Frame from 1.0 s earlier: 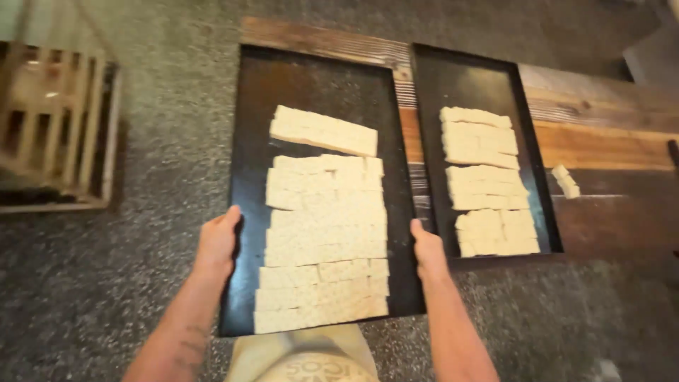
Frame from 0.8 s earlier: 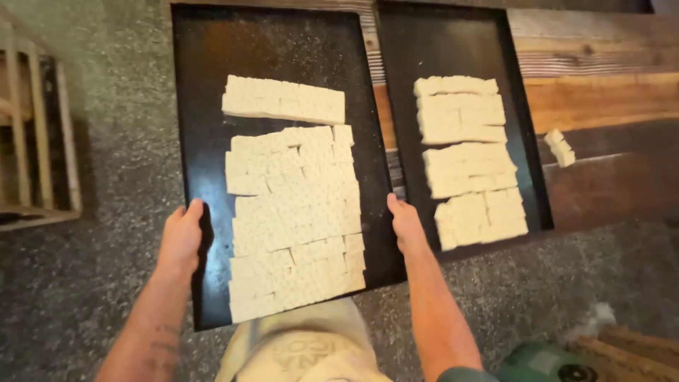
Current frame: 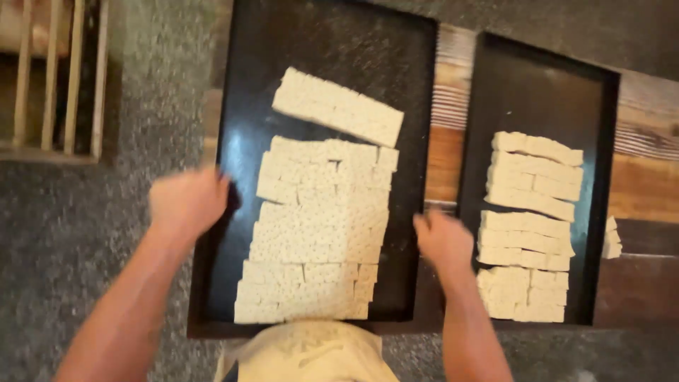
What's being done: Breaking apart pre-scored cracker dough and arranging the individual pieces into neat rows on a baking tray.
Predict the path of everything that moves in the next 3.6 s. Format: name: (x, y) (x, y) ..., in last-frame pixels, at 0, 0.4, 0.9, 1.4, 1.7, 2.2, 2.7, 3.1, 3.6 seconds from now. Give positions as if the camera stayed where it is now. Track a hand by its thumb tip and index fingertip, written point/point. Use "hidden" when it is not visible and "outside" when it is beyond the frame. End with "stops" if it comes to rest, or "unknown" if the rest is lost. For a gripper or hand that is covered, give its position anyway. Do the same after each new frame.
scored cracker dough strip: (341, 101) (341, 105) (329, 70) outside (320, 2) (331, 2) (351, 7) (370, 10) (381, 11)
square cracker dough piece: hidden hidden hidden hidden hidden hidden (380, 15) (401, 20) (427, 24)
left hand: (230, 180)/(208, 191) (317, 88)/(327, 83) (294, 78)/(287, 51) outside outside (321, 39)/outside (365, 51)/(361, 6) (389, 50)/(382, 10) (404, 59)/(410, 17)
right hand: (414, 219)/(429, 231) (365, 111)/(369, 96) (357, 89)/(365, 65) (281, 8)/outside (289, 1)/outside (338, 17)/outside (373, 32)/outside (394, 33)/(403, 9) (419, 34)/(427, 17)

